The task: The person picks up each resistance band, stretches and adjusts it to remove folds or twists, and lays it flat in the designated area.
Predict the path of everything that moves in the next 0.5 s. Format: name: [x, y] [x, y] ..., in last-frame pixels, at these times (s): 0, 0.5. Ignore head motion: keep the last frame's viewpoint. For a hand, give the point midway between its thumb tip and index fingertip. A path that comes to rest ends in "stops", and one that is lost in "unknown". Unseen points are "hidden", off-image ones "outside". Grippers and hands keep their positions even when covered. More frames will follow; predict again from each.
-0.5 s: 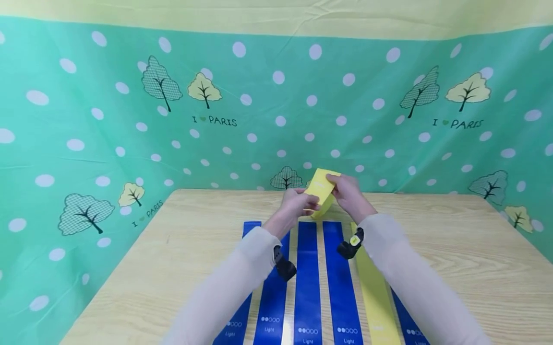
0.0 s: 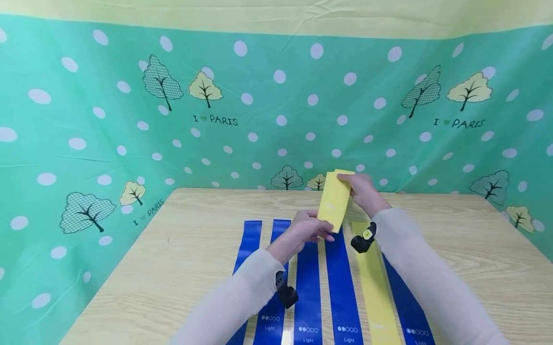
yellow resistance band: [335, 201] [355, 222]
left hand: [332, 226] [351, 258]
right hand: [337, 177] [353, 181]

